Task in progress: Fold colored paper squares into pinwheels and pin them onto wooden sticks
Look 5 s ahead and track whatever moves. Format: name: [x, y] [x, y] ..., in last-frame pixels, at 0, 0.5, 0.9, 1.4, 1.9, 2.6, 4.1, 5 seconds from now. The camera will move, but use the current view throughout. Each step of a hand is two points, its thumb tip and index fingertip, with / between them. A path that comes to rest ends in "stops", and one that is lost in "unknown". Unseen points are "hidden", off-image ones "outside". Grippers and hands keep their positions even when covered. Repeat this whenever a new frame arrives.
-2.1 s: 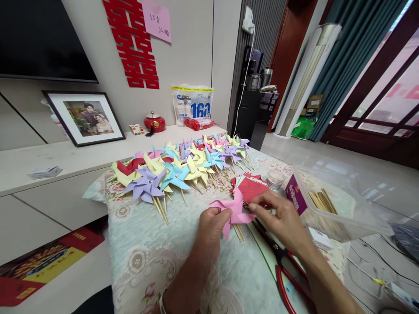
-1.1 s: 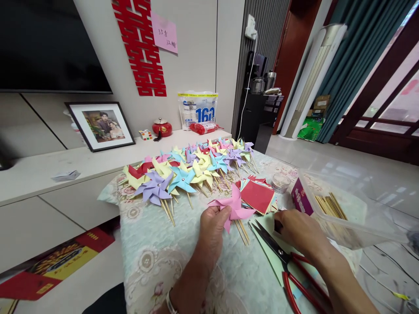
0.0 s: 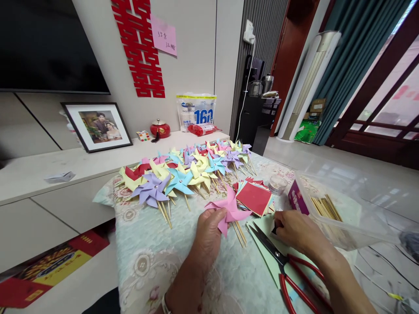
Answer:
left hand: [229, 207]/[229, 211] [228, 207]/[227, 213] [228, 207]/[227, 212] [229, 207]/[227, 212] [229, 207]/[228, 210] [237, 212]/[240, 210] [238, 211]/[241, 209] [240, 211]/[242, 204]
right hand: [287, 229]/[281, 233] [287, 227]/[282, 231] [288, 227]/[282, 229] [287, 227]/[281, 229] [280, 220]/[279, 222] [251, 218]/[247, 220] [238, 214]/[241, 219] [240, 213]/[242, 222]

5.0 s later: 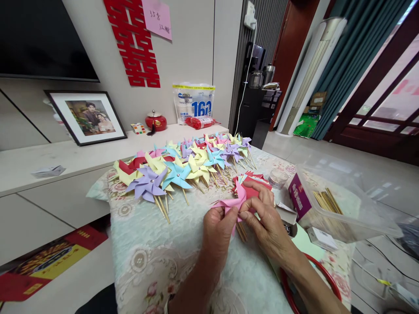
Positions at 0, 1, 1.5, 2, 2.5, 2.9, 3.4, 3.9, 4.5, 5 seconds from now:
pink paper pinwheel: [237, 203] [237, 204] [236, 204] [236, 205] [237, 207] [238, 207] [238, 207] [240, 208] [229, 206] [226, 202]
left hand: [241, 205]/[243, 198] [240, 207]/[243, 204] [241, 206]/[243, 205] [241, 205]/[245, 204] [241, 207]/[243, 203] [242, 207]/[243, 204] [243, 209]/[243, 205] [246, 209]/[245, 205] [232, 203]/[230, 201] [228, 203]/[223, 199]
right hand: [242, 208]/[243, 217] [243, 208]/[247, 219] [242, 208]/[245, 217] [241, 207]/[246, 217] [240, 206]/[242, 189] [240, 206]/[243, 188] [241, 207]/[241, 191] [241, 205]/[242, 191] [304, 186]/[297, 175] [327, 194]/[327, 199]

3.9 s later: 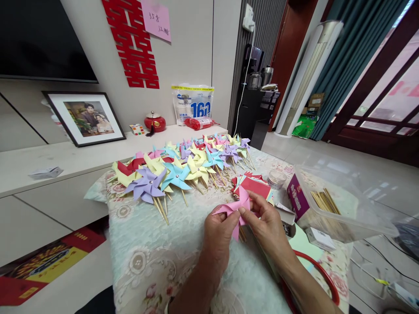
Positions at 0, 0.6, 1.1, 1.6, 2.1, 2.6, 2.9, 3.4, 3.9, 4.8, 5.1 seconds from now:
pink paper pinwheel: [239, 208] [228, 207] [225, 203] [226, 205] [227, 205] [226, 204] [222, 200] [218, 198] [238, 208] [244, 215] [242, 225]
wooden stick: hidden hidden hidden hidden hidden hidden [266, 203] [247, 222] [242, 235] [223, 255] [226, 222]
metal thumbtack: hidden [227, 207] [225, 203] [226, 205] [226, 205] [225, 205] [222, 200] [218, 198] [237, 208] hidden hidden
left hand: [244, 209]/[244, 205] [231, 204]/[229, 202] [227, 204]/[222, 199] [228, 205]/[224, 200] [228, 205]/[223, 201] [228, 205]/[223, 201] [223, 200]/[219, 194] [220, 196]/[213, 194] [237, 207]/[232, 207] [245, 218]/[241, 216] [212, 193]/[225, 198]
right hand: [240, 206]/[241, 191] [301, 187]/[295, 175] [325, 195]/[324, 199] unknown

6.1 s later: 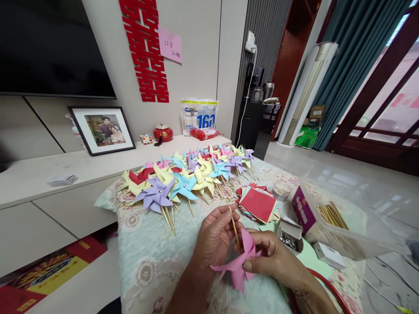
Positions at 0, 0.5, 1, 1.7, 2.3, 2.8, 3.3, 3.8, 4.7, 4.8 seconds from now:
pink paper pinwheel: [240, 263] [249, 256] [254, 258] [255, 246] [257, 239] stops
wooden stick: [236, 234] [230, 235] [228, 229] [236, 225] [250, 226] [253, 229] stops
left hand: [235, 211]/[234, 208] [240, 213]/[235, 206] [239, 215]/[236, 215] [246, 219]/[244, 219] [257, 223]/[254, 228] [259, 226]/[256, 232] [259, 226]/[258, 233] [261, 224]/[258, 233] [258, 224]/[257, 231] [257, 225]/[257, 231]
right hand: [243, 269]/[243, 266] [251, 259]/[254, 258] [256, 248]/[251, 249] [258, 236]/[255, 239] [261, 231]/[259, 232] [262, 232]/[260, 232] [261, 233]/[260, 233] [263, 232]/[261, 234] [259, 231]/[258, 233] [259, 231]/[258, 233]

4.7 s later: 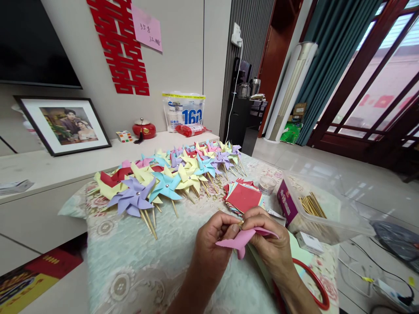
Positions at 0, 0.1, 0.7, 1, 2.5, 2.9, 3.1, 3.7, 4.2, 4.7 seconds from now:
pink paper pinwheel: [243, 240] [243, 240] [244, 240] [247, 239] [237, 226] [236, 226] [233, 225] [229, 223] [234, 227] [222, 219]
wooden stick: [238, 226] [238, 226] [234, 229] [228, 231] hidden hidden hidden hidden hidden [212, 251]
left hand: [242, 222]/[241, 229] [241, 223]/[241, 229] [239, 226]/[242, 228] [239, 227]/[244, 231] [241, 223]/[240, 228] [242, 226]/[237, 236] [236, 226]/[231, 238] [228, 221]/[228, 231] [233, 223]/[231, 235] [224, 216]/[223, 224]
right hand: [243, 230]/[242, 231] [243, 229]/[242, 231] [244, 228]/[242, 231] [247, 227]/[248, 222] [238, 224]/[235, 224] [236, 225]/[237, 230] [235, 225]/[237, 230] [245, 214]/[240, 219] [242, 217]/[241, 224] [229, 231]/[232, 224]

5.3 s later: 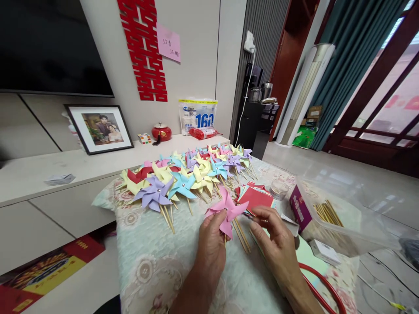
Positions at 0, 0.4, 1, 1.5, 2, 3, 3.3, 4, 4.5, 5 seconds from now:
pink paper pinwheel: [227, 210] [221, 207] [232, 196] [238, 156] [231, 159] [232, 162] stops
wooden stick: [225, 238] [225, 233] [236, 222] [242, 174] [236, 174] stops
metal thumbtack: [227, 210] [221, 207] [232, 195] [238, 156] [231, 159] [232, 162] stops
left hand: [230, 210]/[226, 216] [223, 208]/[219, 207] [215, 203]/[225, 201] [216, 210]/[224, 209] [218, 211]/[225, 210] [219, 210]/[225, 209] [223, 211]/[225, 209] [226, 211]/[231, 210] [230, 212]/[233, 211] [231, 212]/[234, 212]
right hand: [249, 224]/[249, 216] [225, 248]/[231, 255] [237, 235]/[243, 244] [249, 183]/[247, 187] [236, 178]/[238, 176] [249, 180]/[247, 179] [266, 202]/[261, 201] [259, 217]/[257, 201] [257, 216]/[258, 204] [260, 214]/[258, 202]

